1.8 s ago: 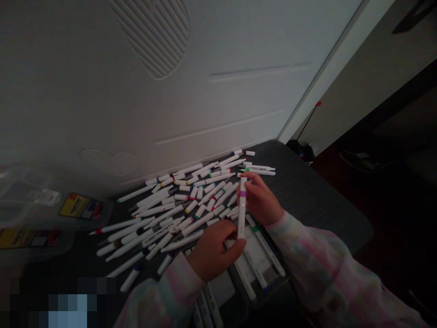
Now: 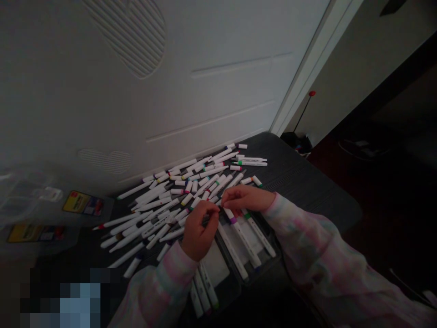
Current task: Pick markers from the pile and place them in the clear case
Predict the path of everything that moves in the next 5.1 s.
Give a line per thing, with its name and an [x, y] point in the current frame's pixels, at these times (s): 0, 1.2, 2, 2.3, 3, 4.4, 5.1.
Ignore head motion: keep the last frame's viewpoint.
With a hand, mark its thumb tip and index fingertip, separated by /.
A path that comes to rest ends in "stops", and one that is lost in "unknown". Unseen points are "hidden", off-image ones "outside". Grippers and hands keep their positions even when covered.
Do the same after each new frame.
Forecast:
white marker with purple band: [242, 237] [253, 232] [254, 234] [255, 234] [247, 230] stops
left hand: [215, 213]/[219, 214] [250, 256]/[262, 245] [251, 254]/[260, 245] [251, 253]/[259, 244] [250, 255]/[260, 245] [253, 259]/[259, 247] [254, 257]/[260, 246]
right hand: [223, 209]/[226, 209] [233, 207]/[234, 210] [232, 206]/[236, 210] [232, 205]/[238, 209] [235, 174]/[237, 182] [258, 162]/[257, 161] [253, 167]/[251, 164]

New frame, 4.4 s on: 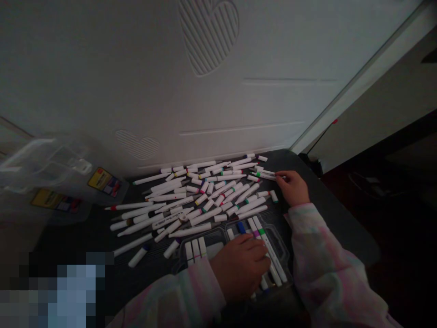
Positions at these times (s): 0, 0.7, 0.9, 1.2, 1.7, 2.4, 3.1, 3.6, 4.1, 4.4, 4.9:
uncapped white marker with green band: [267, 177] [261, 178] [261, 178] [262, 179] [259, 177] [268, 173] [285, 171] [293, 171] [291, 176] [287, 173] [279, 170]
left hand: [262, 277]/[269, 265] [264, 275]/[271, 265] [265, 273]/[272, 264] [266, 274]/[272, 265] [267, 261]/[268, 257] [266, 278]/[263, 267] [262, 276]/[267, 266] [261, 276]/[268, 265] [262, 278]/[266, 266] [252, 251]/[261, 237] [141, 179]/[144, 169]
right hand: [278, 178]/[276, 176] [270, 181]/[268, 178] [270, 181]/[267, 178] [269, 182]/[266, 177] [268, 180]/[264, 176] [269, 177]/[268, 175] [282, 173]/[284, 171] [284, 174]/[285, 170] [279, 173]/[276, 173] [276, 170]/[274, 171] [270, 168]/[267, 169]

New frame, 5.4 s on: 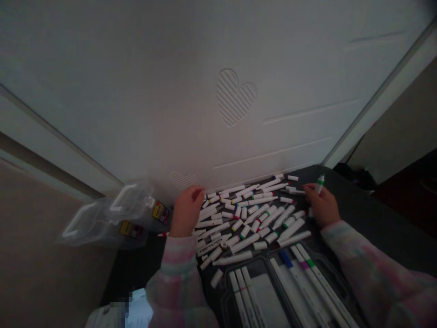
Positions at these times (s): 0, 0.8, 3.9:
uncapped white marker with green band: [319, 188] [320, 189] [329, 191]
left hand: [202, 192]/[205, 192] [202, 205]/[203, 208] [226, 250]/[227, 241]

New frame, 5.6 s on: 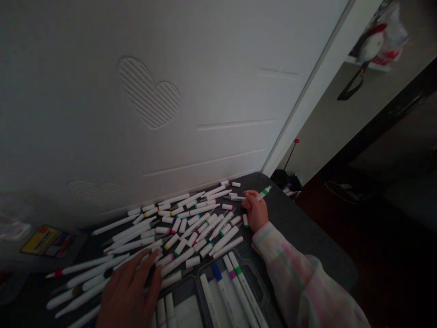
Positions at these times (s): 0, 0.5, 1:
left hand: [151, 277]/[161, 268] [157, 278]/[165, 266] [175, 278]/[177, 262]

